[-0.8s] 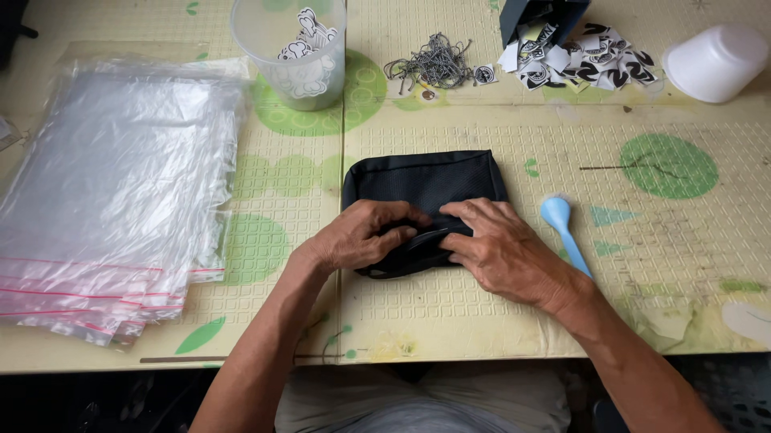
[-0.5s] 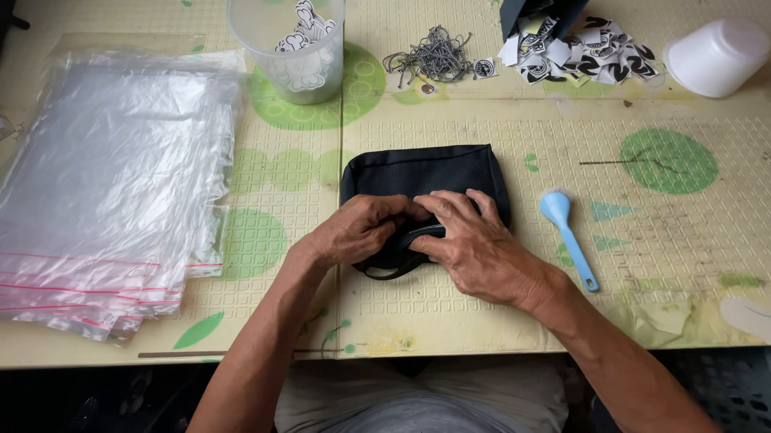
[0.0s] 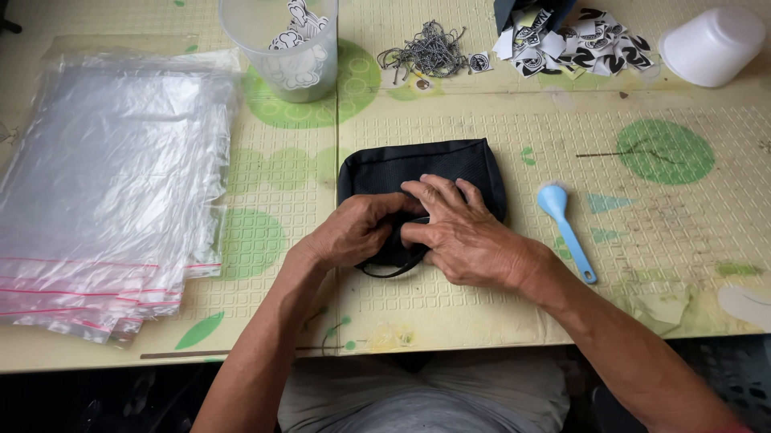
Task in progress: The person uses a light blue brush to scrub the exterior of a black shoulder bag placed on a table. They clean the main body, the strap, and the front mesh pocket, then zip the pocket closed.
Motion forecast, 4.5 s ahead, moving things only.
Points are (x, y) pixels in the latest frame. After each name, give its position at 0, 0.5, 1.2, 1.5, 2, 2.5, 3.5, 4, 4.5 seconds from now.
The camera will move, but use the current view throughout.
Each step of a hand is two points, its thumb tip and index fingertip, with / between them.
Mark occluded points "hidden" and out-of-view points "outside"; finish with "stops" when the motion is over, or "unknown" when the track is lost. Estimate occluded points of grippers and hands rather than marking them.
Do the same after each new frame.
left hand: (392, 224)/(426, 207) (388, 230)/(424, 212) (395, 227)/(428, 218) (402, 225)/(427, 218) (425, 248)/(427, 225) (419, 239)/(424, 220) (398, 214)/(411, 216) (395, 255)/(392, 247) (390, 258)/(389, 245)
right hand: (427, 261)/(409, 241) (448, 233)/(454, 235) (471, 223)/(485, 240) (471, 235)/(491, 241) (456, 258)/(467, 246) (477, 238)/(489, 238) (388, 260)/(392, 247) (406, 256)/(404, 248) (403, 253)/(398, 251)

